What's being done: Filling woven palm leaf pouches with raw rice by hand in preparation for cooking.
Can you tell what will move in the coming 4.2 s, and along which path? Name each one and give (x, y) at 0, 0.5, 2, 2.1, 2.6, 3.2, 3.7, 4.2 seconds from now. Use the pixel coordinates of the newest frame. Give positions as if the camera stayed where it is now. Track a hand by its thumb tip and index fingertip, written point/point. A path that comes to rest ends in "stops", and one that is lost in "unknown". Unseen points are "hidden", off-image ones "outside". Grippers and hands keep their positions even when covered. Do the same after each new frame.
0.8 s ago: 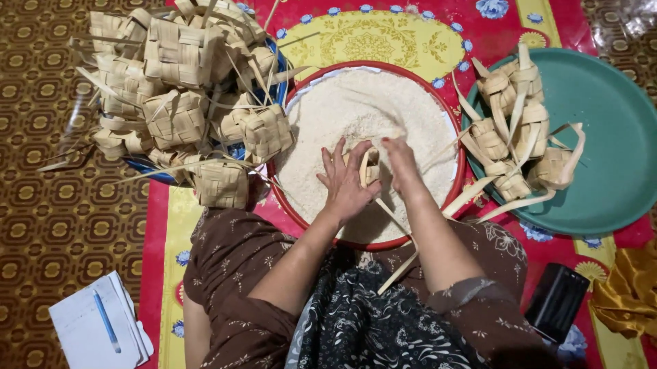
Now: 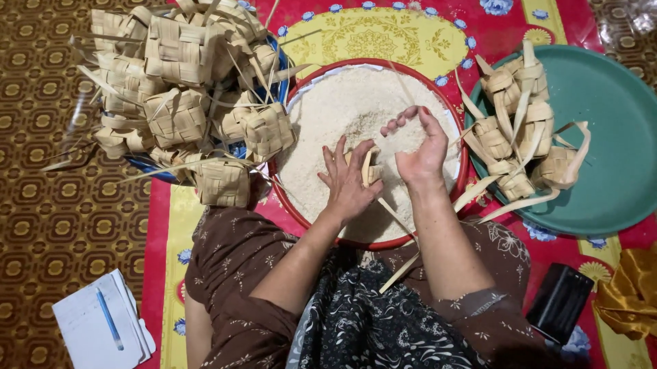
right hand: (425, 108)/(411, 112) (382, 143)/(384, 144) (391, 144)/(387, 151) (397, 143)/(387, 146) (426, 107)/(412, 116) (380, 149)/(381, 150) (423, 113)/(410, 117) (427, 106)/(408, 117)

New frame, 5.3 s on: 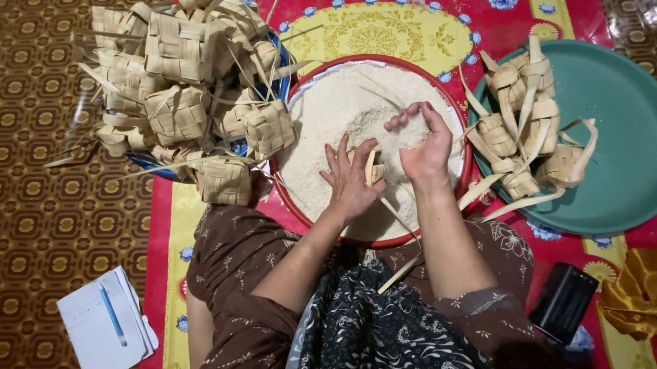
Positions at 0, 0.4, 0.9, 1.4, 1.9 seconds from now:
woven palm leaf pouch: (366, 166) (367, 167) (355, 173) stops
left hand: (383, 186)/(375, 142) (389, 187)/(374, 139) outside outside outside/(421, 364)
right hand: (428, 104)/(414, 112) (373, 164)/(374, 140) (373, 151)/(372, 139) stops

